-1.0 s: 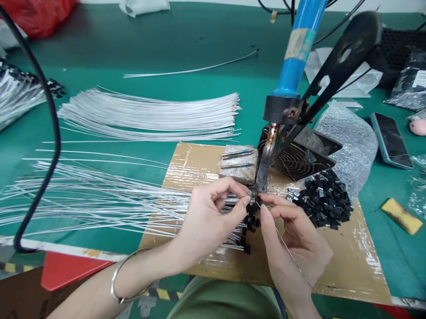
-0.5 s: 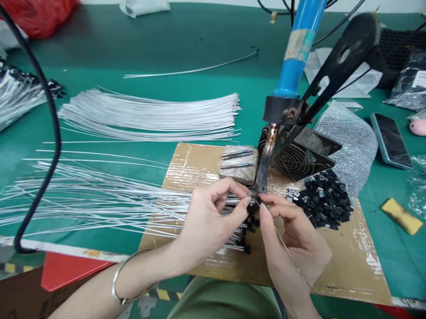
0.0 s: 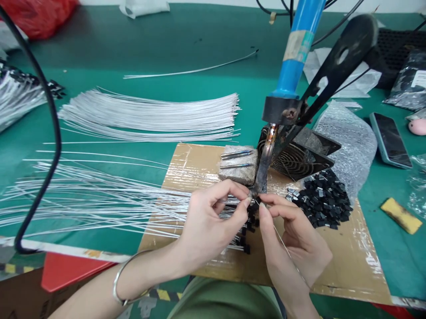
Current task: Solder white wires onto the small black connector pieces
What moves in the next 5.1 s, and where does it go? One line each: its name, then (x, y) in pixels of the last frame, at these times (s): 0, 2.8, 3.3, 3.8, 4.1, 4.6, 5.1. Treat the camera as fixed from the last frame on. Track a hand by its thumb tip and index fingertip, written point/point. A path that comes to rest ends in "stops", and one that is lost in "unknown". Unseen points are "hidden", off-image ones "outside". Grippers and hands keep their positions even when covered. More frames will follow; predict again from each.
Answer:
red-handled scissors: hidden outside (404, 223) (318, 252) (253, 274) stops
white wire: (230, 203) (221, 215) (221, 217) (220, 220) stops
left hand: (246, 199)/(249, 206) (244, 219)/(238, 223) (243, 217)/(241, 221) (237, 220)/(242, 224) (236, 219)/(241, 223) (235, 217)/(241, 222) (233, 217)/(241, 221)
right hand: (261, 210)/(262, 216) outside unknown

